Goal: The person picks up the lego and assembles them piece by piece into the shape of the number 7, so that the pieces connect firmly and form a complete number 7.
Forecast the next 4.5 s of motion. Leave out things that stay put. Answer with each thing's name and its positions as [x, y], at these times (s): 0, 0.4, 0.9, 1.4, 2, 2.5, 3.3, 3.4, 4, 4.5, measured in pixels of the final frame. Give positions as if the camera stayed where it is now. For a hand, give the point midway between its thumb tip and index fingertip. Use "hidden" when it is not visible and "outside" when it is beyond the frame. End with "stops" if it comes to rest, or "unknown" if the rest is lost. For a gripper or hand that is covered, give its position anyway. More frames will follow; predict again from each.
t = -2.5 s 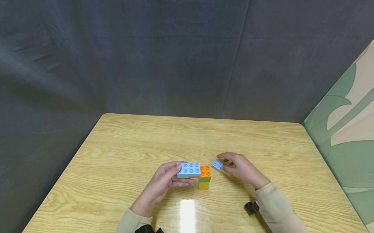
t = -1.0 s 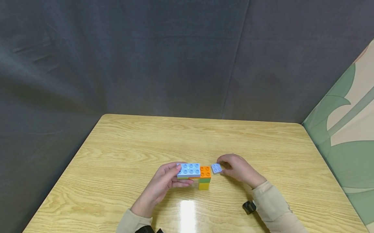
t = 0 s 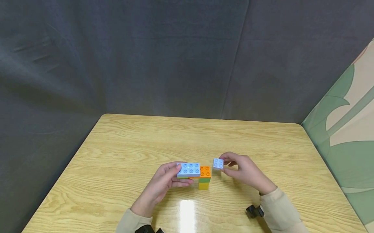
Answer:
small light blue square brick: [218, 164] [218, 163] [215, 164] [208, 168] [206, 168] [206, 168] [207, 169] [206, 169] [206, 169] hidden
right hand: [224, 165] [224, 164] [221, 164] [214, 167] [211, 168] stops

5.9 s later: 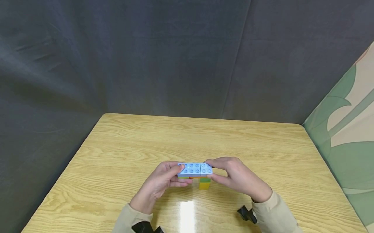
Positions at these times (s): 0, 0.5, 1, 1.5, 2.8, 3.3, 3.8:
multicolored lego assembly: [196, 175] [196, 175] [196, 175] [196, 175] [199, 167] [200, 164] [201, 160]
small light blue square brick: [206, 169] [206, 169] [207, 169] [207, 169] [209, 160] [208, 157] [209, 153]
left hand: [191, 167] [191, 167] [192, 167] [191, 168] [185, 158] [185, 159] [188, 157]
right hand: [210, 170] [210, 170] [210, 170] [210, 171] [213, 161] [213, 156] [216, 153]

